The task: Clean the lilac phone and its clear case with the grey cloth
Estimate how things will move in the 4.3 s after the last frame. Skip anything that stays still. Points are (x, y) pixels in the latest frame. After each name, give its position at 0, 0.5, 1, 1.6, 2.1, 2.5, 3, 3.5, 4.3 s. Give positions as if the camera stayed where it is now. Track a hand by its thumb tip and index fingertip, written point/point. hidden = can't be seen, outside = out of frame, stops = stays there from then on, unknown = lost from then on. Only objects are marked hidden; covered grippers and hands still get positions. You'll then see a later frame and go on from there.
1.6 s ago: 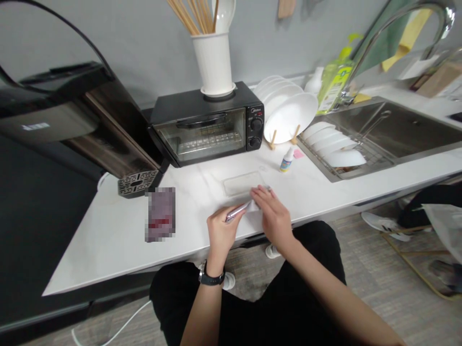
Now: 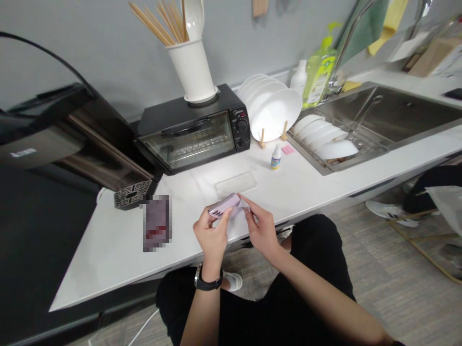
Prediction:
lilac phone: (224, 206) (231, 202) (233, 203) (235, 203) (223, 207) (220, 206) (226, 206) (232, 207) (237, 209)
grey cloth: (243, 206) (224, 214) (224, 213) (228, 211) (242, 210) (244, 212) (243, 223) (256, 215) hidden
left hand: (231, 213)/(224, 207) (229, 216)/(234, 212) (229, 214)/(232, 212) (229, 219)/(237, 215) (228, 220)/(238, 208) (232, 222)/(242, 207) (234, 227)/(244, 218) (235, 216)/(229, 200) (229, 225)/(228, 203)
right hand: (250, 214)/(242, 197) (239, 218)/(220, 209) (241, 219)/(224, 209) (251, 221)/(233, 211) (255, 217)/(237, 204) (264, 215)/(248, 197) (258, 228)/(246, 218) (263, 212)/(255, 200) unknown

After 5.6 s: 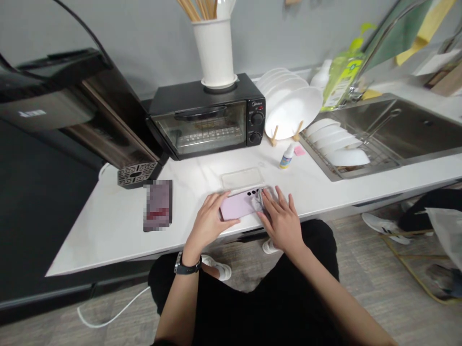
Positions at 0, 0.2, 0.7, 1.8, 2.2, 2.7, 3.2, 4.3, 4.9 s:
grey cloth: (260, 202) (252, 197) (231, 212) (264, 200) (227, 209) (244, 201) (256, 203) (229, 211) (229, 213)
right hand: (263, 214)/(262, 195) (251, 212)/(253, 192) (235, 233)/(232, 211) (263, 215)/(263, 196) (224, 231)/(224, 208) (242, 217)/(244, 194) (254, 219)/(253, 198) (231, 232)/(228, 210) (230, 233)/(226, 212)

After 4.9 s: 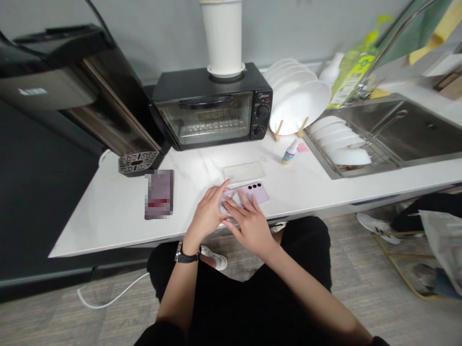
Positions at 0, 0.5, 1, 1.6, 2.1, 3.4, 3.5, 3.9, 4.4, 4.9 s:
grey cloth: (231, 205) (237, 193) (262, 193) (242, 202) (229, 202) (234, 198) (228, 203) (258, 190) (260, 195) (238, 201)
right hand: (231, 224)/(228, 204) (236, 211)/(239, 190) (261, 207)/(262, 187) (248, 218)/(244, 200) (227, 221)/(226, 200) (232, 219)/(235, 195) (228, 226)/(229, 201) (253, 207)/(257, 186) (260, 214)/(260, 193) (242, 221)/(240, 199)

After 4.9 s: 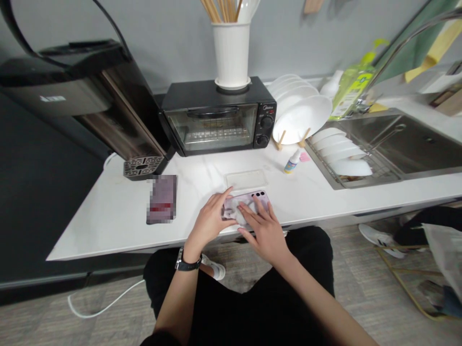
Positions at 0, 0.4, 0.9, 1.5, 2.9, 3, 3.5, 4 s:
grey cloth: (242, 209) (233, 209) (264, 196) (259, 207) (233, 210) (233, 211) (260, 207) (259, 201)
right hand: (246, 228)/(244, 207) (235, 230)/(236, 206) (261, 214)/(264, 194) (261, 222)/(261, 202) (230, 232)/(232, 207) (230, 234)/(231, 209) (265, 226)/(264, 205) (256, 217)/(260, 195)

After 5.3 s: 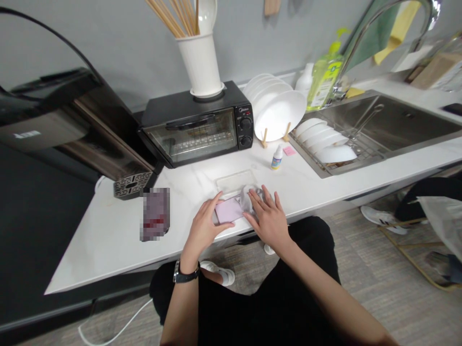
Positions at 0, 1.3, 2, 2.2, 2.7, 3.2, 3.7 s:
grey cloth: (250, 200) (249, 207) (225, 210) (223, 218) (276, 197) (291, 187) (291, 187)
left hand: (232, 224)/(225, 194) (232, 224)/(222, 193) (228, 224)/(223, 194) (224, 222)/(223, 194) (232, 225)/(224, 195) (234, 225)/(234, 201) (225, 225)/(220, 200)
right hand: (250, 216)/(251, 196) (254, 222)/(251, 203) (224, 234)/(222, 209) (222, 241)/(218, 219) (279, 211)/(278, 192) (270, 216)/(271, 190) (255, 210)/(250, 191)

